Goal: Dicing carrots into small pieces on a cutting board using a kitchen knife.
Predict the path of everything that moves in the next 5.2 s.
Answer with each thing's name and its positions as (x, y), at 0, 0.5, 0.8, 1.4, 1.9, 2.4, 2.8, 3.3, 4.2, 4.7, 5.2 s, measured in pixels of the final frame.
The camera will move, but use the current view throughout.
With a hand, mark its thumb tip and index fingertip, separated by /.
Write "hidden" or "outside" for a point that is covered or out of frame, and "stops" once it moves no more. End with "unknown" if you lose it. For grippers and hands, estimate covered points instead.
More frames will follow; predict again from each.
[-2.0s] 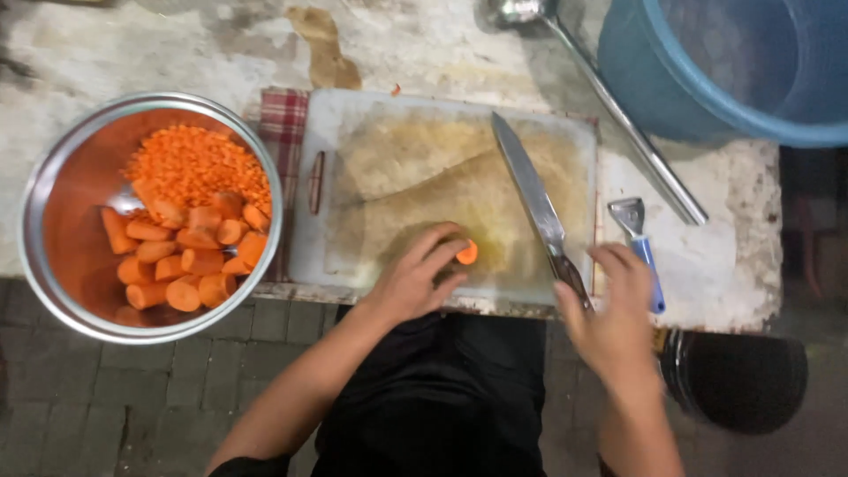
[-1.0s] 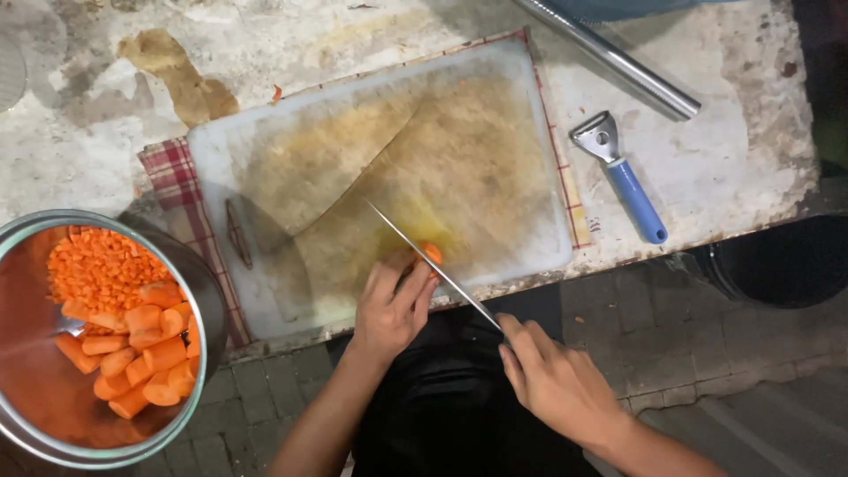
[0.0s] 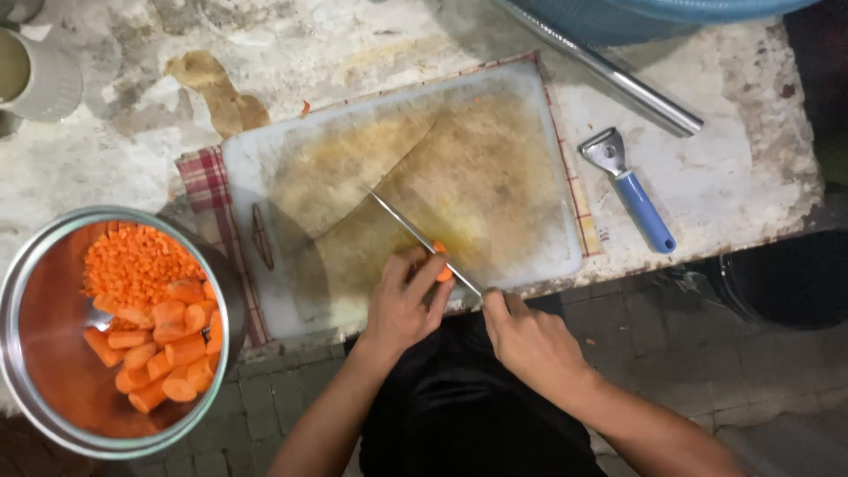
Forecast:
kitchen knife: (448, 264) (455, 270) (457, 264) (457, 273) (456, 283) (442, 261) (438, 261) (458, 274) (438, 268) (439, 275) (463, 266)
carrot piece: (440, 262) (445, 265) (443, 266) (433, 264) (433, 255) (434, 245) (436, 261) (434, 265) (430, 257) (437, 267) (430, 267)
left hand: (448, 277)/(446, 258) (447, 278)/(451, 261) (447, 274)/(453, 254) (438, 280)/(436, 267) (434, 270)/(438, 257) (439, 263)/(437, 259) (443, 274)/(445, 249) (437, 284)/(437, 272) (432, 272)/(431, 266) (436, 280)/(441, 265) (435, 282)/(431, 261)
right hand: (486, 314)/(500, 313) (502, 320)/(513, 317) (503, 313)/(512, 312) (503, 340)/(510, 316) (509, 349)/(519, 331) (494, 316)/(503, 314) (481, 314)/(496, 314) (503, 336)/(519, 337) (491, 323)/(502, 327) (481, 324)/(495, 323) (501, 323)/(513, 326)

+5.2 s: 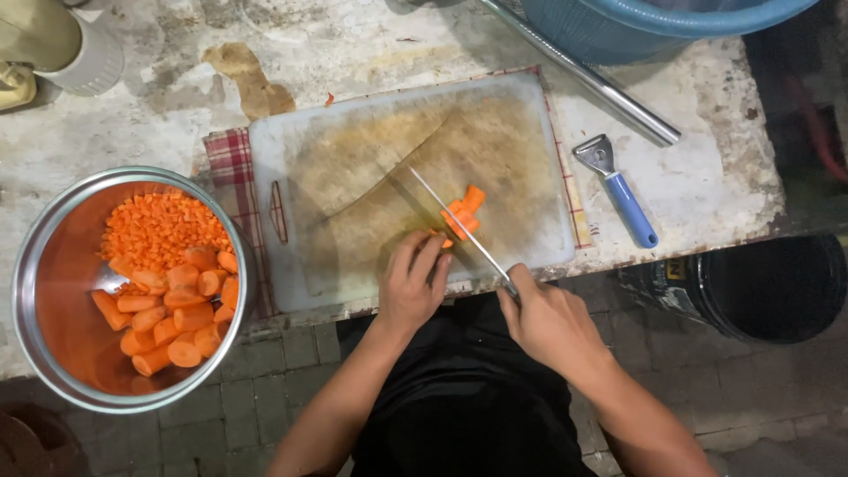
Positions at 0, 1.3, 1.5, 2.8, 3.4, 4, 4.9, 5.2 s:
kitchen knife: (473, 240) (455, 266) (456, 267) (462, 247) (461, 259) (453, 257) (531, 229) (511, 246)
carrot piece: (443, 241) (439, 220) (436, 215) (446, 240) (445, 237) (441, 228) (441, 240) (444, 233)
left hand: (446, 256)/(444, 235) (431, 230)/(440, 224) (422, 229)/(437, 221) (453, 262)/(447, 228) (440, 247)/(440, 243) (439, 238)/(437, 237) (454, 256)/(433, 222) (461, 246)/(441, 219)
right hand: (505, 296)/(516, 301) (500, 324)/(520, 324) (504, 325)/(519, 329) (493, 300)/(501, 296) (500, 320)/(508, 305) (500, 316)/(509, 316) (538, 307)/(548, 306) (525, 321)/(537, 325)

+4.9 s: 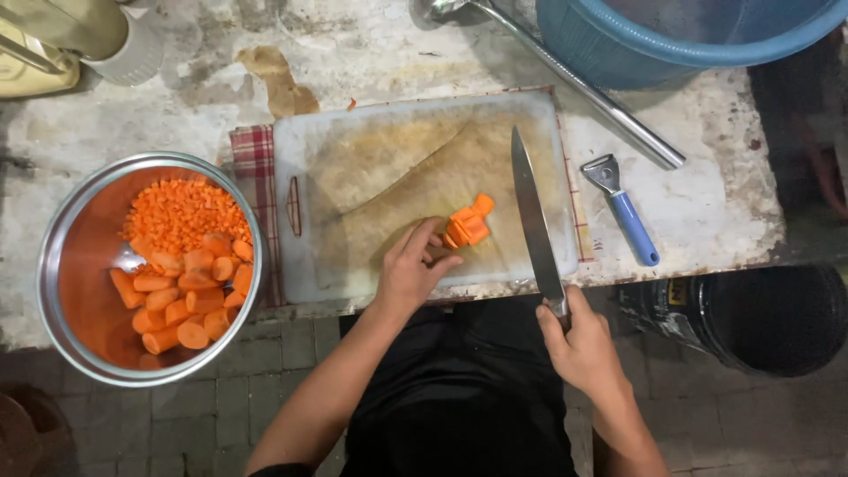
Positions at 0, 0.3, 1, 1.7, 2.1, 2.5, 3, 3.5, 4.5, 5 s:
kitchen knife: (538, 236) (518, 252) (515, 256) (483, 261) (489, 266) (473, 270) (467, 275) (465, 257) (457, 254) (471, 268)
carrot piece: (450, 240) (454, 234) (438, 250) (444, 240) (448, 247) (452, 242) (453, 229) (448, 232) (444, 219) (448, 232)
pile of flat carrot slices: (470, 220) (470, 220) (502, 198) (517, 185) stops
left hand: (462, 257)/(445, 222) (469, 248)/(452, 220) (416, 252)/(422, 255) (448, 257)/(438, 231) (452, 257)/(450, 236) (452, 247)/(452, 243) (449, 243)/(452, 235) (450, 249)/(452, 237) (449, 248)/(448, 239) (447, 249)/(445, 242)
right hand: (541, 312)/(550, 312) (527, 324)/(538, 329) (541, 314)/(542, 307) (512, 324)/(521, 317) (513, 332)/(530, 333) (495, 333)/(511, 336) (488, 334)/(504, 336) (487, 313)/(500, 304) (485, 311)/(493, 304) (497, 326)/(510, 320)

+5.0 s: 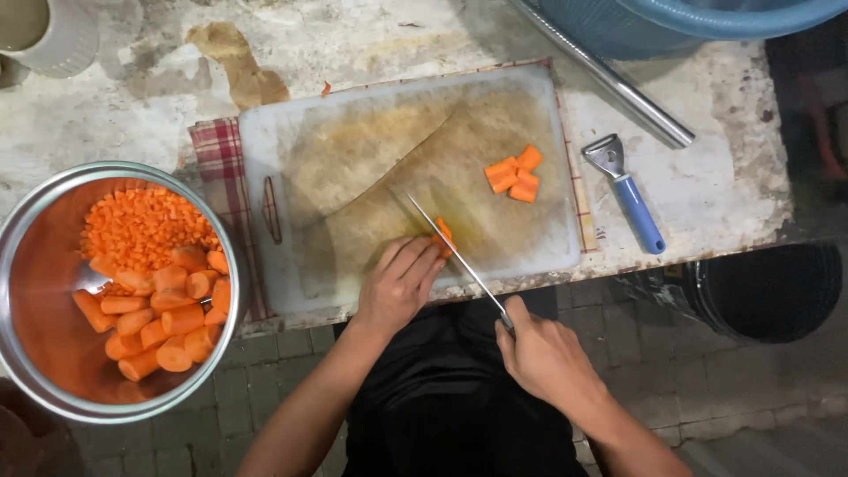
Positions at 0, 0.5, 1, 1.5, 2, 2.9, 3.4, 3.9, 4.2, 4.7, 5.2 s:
kitchen knife: (468, 269) (461, 269) (453, 255) (460, 258) (458, 266) (499, 226) (478, 252) (461, 275) (462, 275) (473, 264) (466, 271)
carrot piece: (443, 238) (443, 236) (440, 234) (443, 234) (439, 228) (442, 244) (424, 243) (424, 244) (422, 247) (418, 250) (421, 242)
left hand: (443, 257)/(440, 250) (440, 252)/(439, 245) (446, 255)/(445, 246) (442, 254)/(437, 249) (436, 249)/(436, 241) (444, 249)/(455, 229) (444, 264)/(397, 220) (446, 276)/(398, 228) (431, 279)/(400, 233) (433, 273)/(424, 259) (431, 264)/(422, 254)
right hand: (499, 330)/(512, 323) (500, 332)/(513, 328) (488, 314)/(496, 301) (496, 321)/(505, 308) (493, 320)/(500, 315) (521, 303)/(528, 306) (506, 325)/(513, 311) (489, 343)/(502, 340) (492, 341)/(504, 337) (500, 337)/(515, 335) (494, 336)/(508, 331)

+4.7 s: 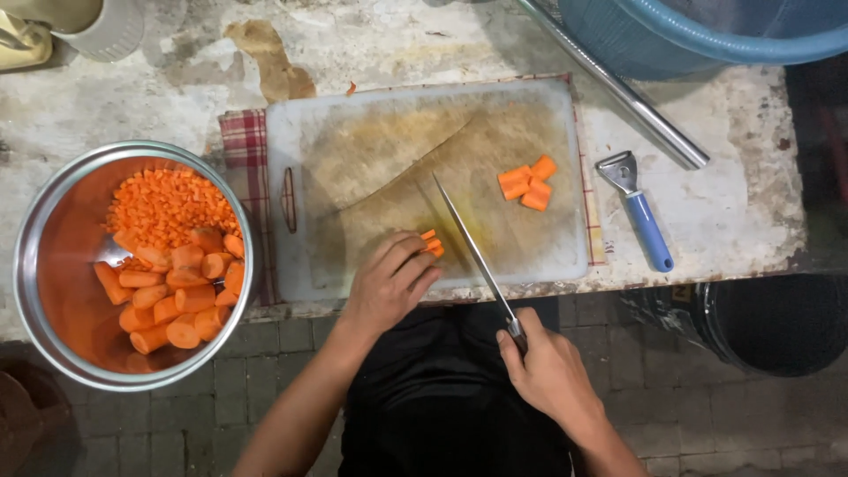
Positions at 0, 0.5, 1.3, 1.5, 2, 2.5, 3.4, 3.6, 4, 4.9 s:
kitchen knife: (482, 265) (474, 272) (471, 274) (467, 281) (475, 275) (450, 272) (460, 229) (469, 229) (452, 242) (458, 229)
right hand: (503, 339)/(519, 338) (498, 337)/(512, 334) (496, 337)/(507, 334) (493, 341)/(504, 340) (494, 340)/(506, 321) (479, 337)/(470, 288) (485, 295)/(478, 250) (493, 295)/(486, 248) (485, 309)/(474, 265) (484, 294)/(475, 250)

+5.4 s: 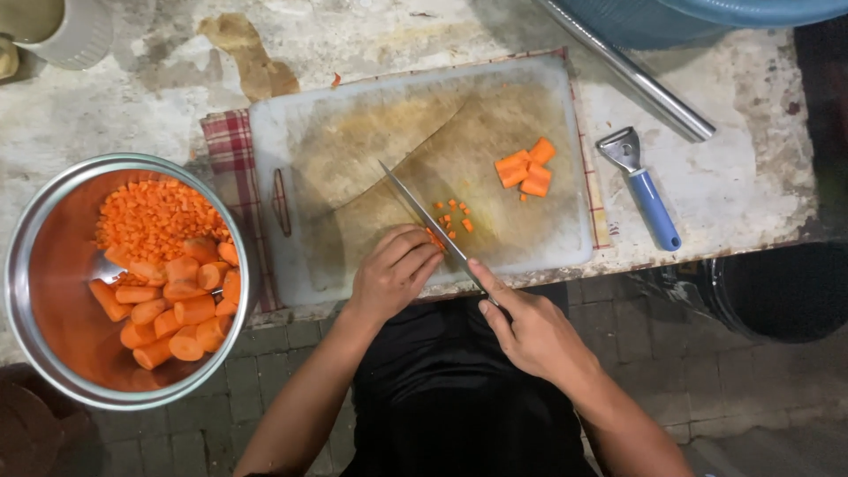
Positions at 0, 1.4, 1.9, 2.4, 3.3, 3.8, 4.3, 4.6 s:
kitchen knife: (448, 242) (449, 244) (440, 237) (445, 247) (428, 239) (435, 249) (425, 241) (453, 237)
carrot piece: (436, 238) (449, 219) (444, 221) (435, 236) stops
left hand: (443, 252)/(441, 249) (441, 248)/(442, 244) (439, 249)/(441, 245) (433, 252)/(429, 247) (430, 249)/(428, 248) (421, 251)/(420, 247) (421, 249)/(420, 247) (430, 243)/(433, 239)
right hand: (489, 304)/(473, 261) (490, 306)/(475, 263) (479, 290)/(462, 248) (488, 310)/(471, 266) (474, 297)/(457, 259) (479, 310)/(461, 266) (468, 300)/(449, 259) (492, 303)/(478, 257)

